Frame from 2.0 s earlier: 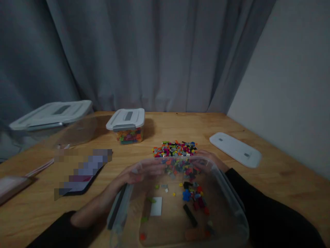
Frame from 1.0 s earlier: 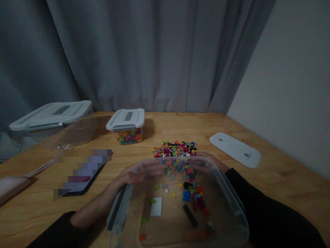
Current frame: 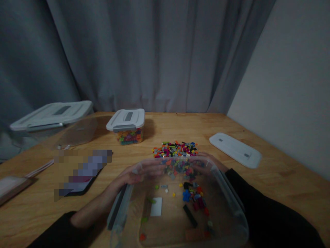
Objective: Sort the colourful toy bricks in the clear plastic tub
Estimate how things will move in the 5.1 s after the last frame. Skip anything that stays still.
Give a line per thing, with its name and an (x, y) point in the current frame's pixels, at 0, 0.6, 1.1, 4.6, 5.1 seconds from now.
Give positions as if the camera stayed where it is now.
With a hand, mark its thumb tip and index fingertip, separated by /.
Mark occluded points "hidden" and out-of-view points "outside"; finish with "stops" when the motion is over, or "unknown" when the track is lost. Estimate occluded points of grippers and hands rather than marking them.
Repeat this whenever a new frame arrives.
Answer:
right hand: (193, 167)/(189, 163) (193, 167)/(189, 163) (192, 167)/(189, 163) (198, 159)/(196, 150) (196, 161)/(193, 155)

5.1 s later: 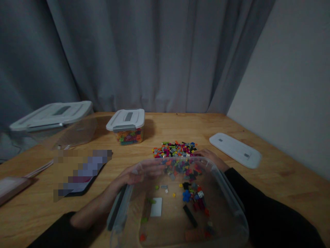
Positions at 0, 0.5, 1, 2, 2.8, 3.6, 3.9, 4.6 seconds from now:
right hand: (196, 161)/(193, 155) (196, 161)/(193, 159) (196, 161)/(192, 158) (196, 159)/(193, 154) (204, 154)/(200, 148) (203, 152)/(200, 149) (200, 159)/(196, 150) (199, 160)/(196, 158)

